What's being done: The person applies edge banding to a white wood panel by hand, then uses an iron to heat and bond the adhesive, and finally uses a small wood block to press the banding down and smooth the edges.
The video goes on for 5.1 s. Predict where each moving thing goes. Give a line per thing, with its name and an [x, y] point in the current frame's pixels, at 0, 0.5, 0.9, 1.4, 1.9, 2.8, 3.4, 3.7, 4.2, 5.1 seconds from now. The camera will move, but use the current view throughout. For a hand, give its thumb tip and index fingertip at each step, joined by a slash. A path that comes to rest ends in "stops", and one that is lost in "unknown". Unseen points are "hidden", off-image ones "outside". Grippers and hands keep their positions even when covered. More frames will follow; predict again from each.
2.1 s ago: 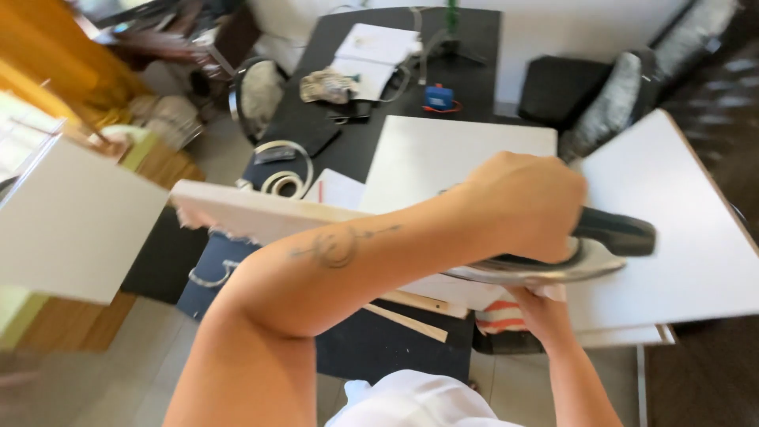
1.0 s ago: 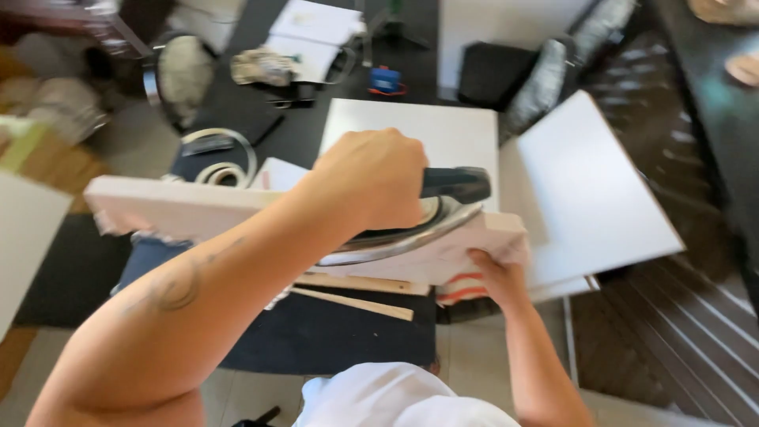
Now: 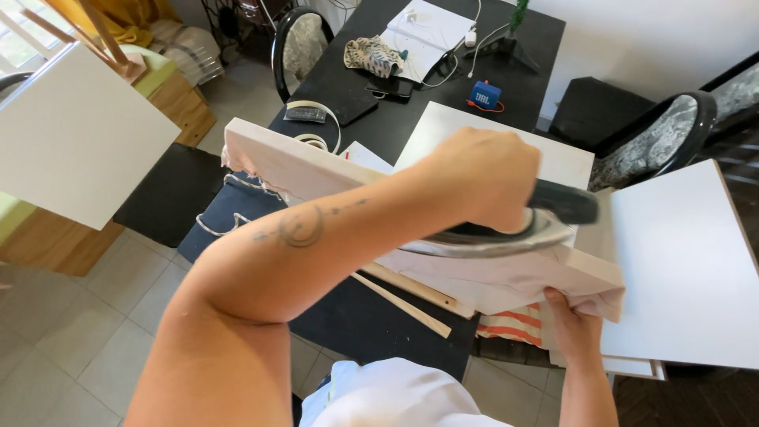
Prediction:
black and chrome clothes iron: [498, 230] [335, 153] [339, 153] [370, 162] [269, 120] [324, 138] [270, 121] [268, 118] [271, 115] [287, 137]
left hand: [508, 201]/[502, 199] [327, 125]/[340, 125] [334, 122]/[340, 123] [369, 133]/[370, 134] [253, 88]/[275, 67] [317, 116]/[330, 112] [259, 100]/[269, 100] [255, 96]/[264, 97] [259, 94]/[270, 89] [274, 116]/[291, 109]
right hand: [552, 287]/[572, 263] [561, 291]/[582, 265] [561, 291]/[579, 263] [569, 289]/[602, 261] [570, 287]/[602, 262] [573, 293]/[611, 269] [579, 290]/[599, 272] [580, 288]/[598, 275] [582, 289]/[607, 271] [570, 287]/[596, 266]

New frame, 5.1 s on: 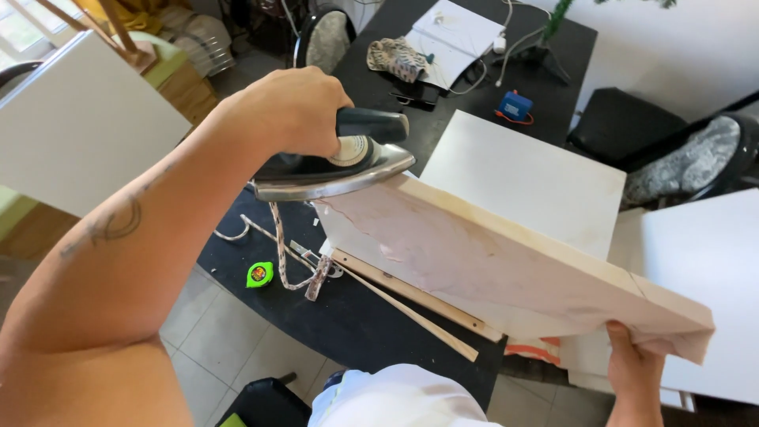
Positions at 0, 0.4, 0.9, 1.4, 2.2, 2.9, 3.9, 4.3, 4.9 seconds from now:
black and chrome clothes iron: [337, 163] [429, 207] [630, 294] [662, 303] [693, 311] [709, 322] [644, 294] [703, 312] [431, 188]
left hand: [327, 141]/[340, 131] [430, 195]/[422, 180] [631, 266]/[616, 257] [671, 274]/[653, 268] [700, 280]/[680, 269] [709, 275]/[696, 283] [665, 265]/[645, 257] [714, 272]/[725, 282] [424, 163]/[423, 161]
right hand: [614, 319]/[641, 297] [590, 313]/[612, 297] [573, 303]/[595, 281] [586, 306]/[605, 275] [576, 303]/[586, 285] [584, 305]/[581, 292] [567, 301]/[577, 293] [590, 305]/[592, 290] [597, 314]/[612, 288]

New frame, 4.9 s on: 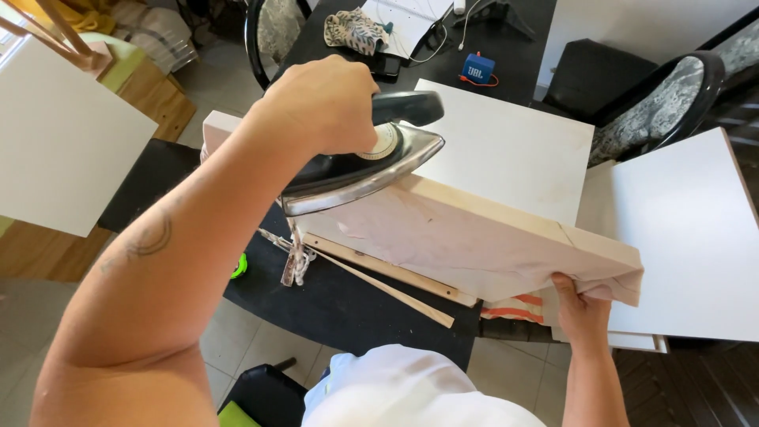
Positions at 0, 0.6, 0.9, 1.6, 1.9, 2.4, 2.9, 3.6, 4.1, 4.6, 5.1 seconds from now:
black and chrome clothes iron: [365, 160] [442, 187] [327, 148] [240, 108] [236, 105] [236, 103] [235, 104] [255, 123] [237, 118] [244, 105] [257, 141]
left hand: [352, 134]/[355, 132] [436, 145]/[452, 145] [319, 115]/[324, 110] [213, 72]/[224, 71] [211, 70]/[213, 71] [215, 72]/[218, 70] [213, 72]/[214, 72] [228, 86]/[238, 79] [207, 83]/[220, 79] [214, 68]/[223, 67] [229, 113]/[245, 110]
right hand: [559, 272]/[576, 245] [567, 268]/[597, 239] [568, 271]/[602, 243] [579, 273]/[617, 246] [580, 273]/[617, 247] [578, 273]/[614, 245] [579, 272]/[617, 245] [571, 271]/[601, 246] [569, 270]/[601, 242] [568, 273]/[599, 246] [565, 271]/[590, 248]

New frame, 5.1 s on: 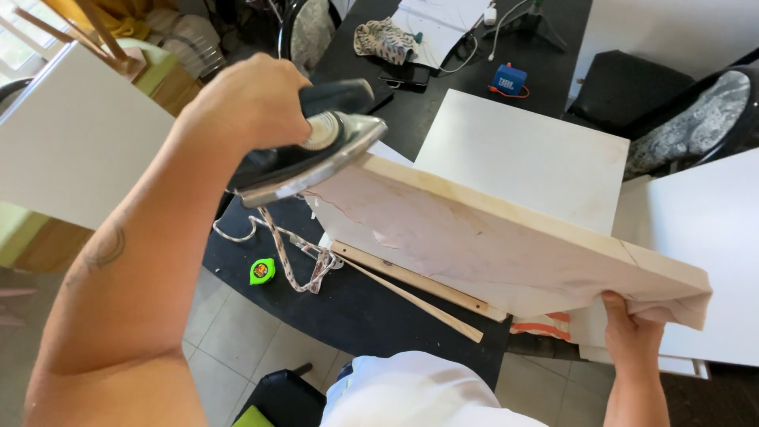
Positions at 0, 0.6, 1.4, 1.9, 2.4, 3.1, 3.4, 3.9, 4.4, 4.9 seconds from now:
black and chrome clothes iron: [312, 151] [488, 209] [627, 273] [659, 278] [658, 263] [699, 287] [636, 249] [402, 161] [250, 132] [292, 268]
left hand: [289, 124]/[300, 120] [507, 185]/[503, 186] [693, 254]/[677, 244] [706, 254]/[699, 246] [709, 247]/[703, 237] [738, 259]/[744, 259] [669, 222]/[673, 217] [402, 134]/[408, 121] [232, 104]/[232, 82] [277, 280]/[270, 277]
right hand: [609, 288]/[635, 265] [573, 293]/[599, 274] [567, 286]/[577, 271] [575, 281]/[584, 266] [572, 282]/[579, 278] [591, 282]/[587, 273] [597, 287]/[616, 260] [604, 285]/[628, 260] [613, 287]/[650, 266] [606, 289]/[631, 284]

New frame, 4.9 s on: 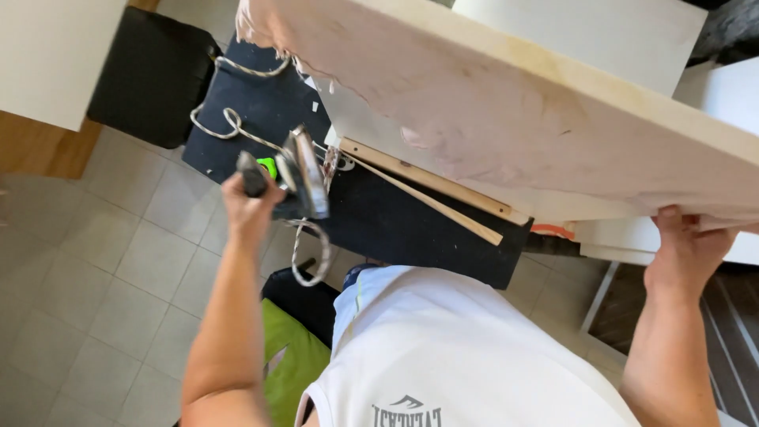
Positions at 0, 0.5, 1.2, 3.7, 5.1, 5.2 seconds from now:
black and chrome clothes iron: [294, 176] [365, 185] [352, 201] [348, 208] stops
pale pink cloth: [504, 113] [504, 113] [504, 113] [263, 78] [309, 122] [309, 122]
long thin wooden stick: [425, 199] [425, 199] [425, 199] [411, 189] [455, 240] [476, 250]
left hand: [281, 191]/[273, 188] [351, 199]/[345, 200] [345, 208]/[339, 205] [212, 39]/[191, 32] [546, 271]/[613, 257] [571, 281]/[633, 272]
right hand: [667, 203]/[697, 198] [657, 207]/[658, 215] [664, 200]/[666, 204] [473, 229]/[478, 219] [644, 304]/[630, 284] [651, 309]/[643, 293]

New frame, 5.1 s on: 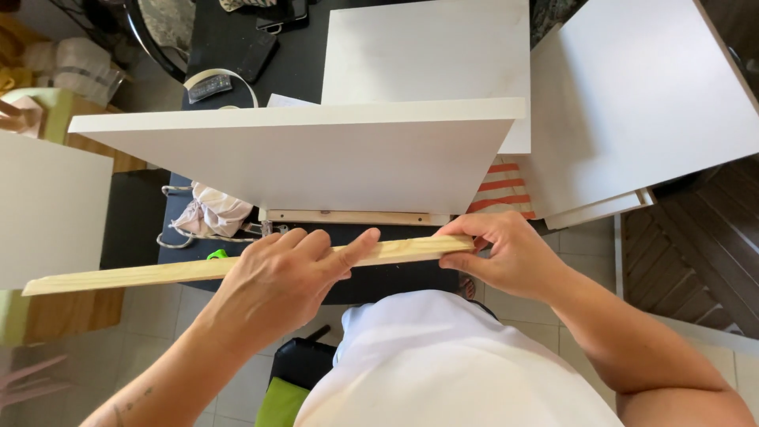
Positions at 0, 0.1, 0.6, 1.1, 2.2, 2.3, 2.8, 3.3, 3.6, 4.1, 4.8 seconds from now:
long thin wooden stick: [249, 266] [266, 268] [292, 228] [342, 199] [328, 198] [333, 197] [251, 208] [217, 211] [144, 198] [113, 184] [103, 180]
left hand: [337, 264]/[371, 234] [359, 265]/[392, 239] [341, 191]/[347, 132] [395, 179]/[410, 115] [374, 189]/[387, 126] [360, 207]/[391, 153] [257, 211]/[265, 179] [187, 214]/[191, 207] [134, 211]/[123, 186] [105, 178]/[84, 126] [87, 160]/[89, 129]
right hand: [439, 262]/[433, 248] [440, 265]/[438, 253] [466, 157]/[484, 109] [453, 151]/[467, 141] [457, 159]/[458, 145] [457, 157]/[465, 145] [459, 161]/[469, 143] [467, 159]/[481, 142] [471, 155]/[490, 141] [476, 153]/[500, 139] [475, 153]/[497, 143]

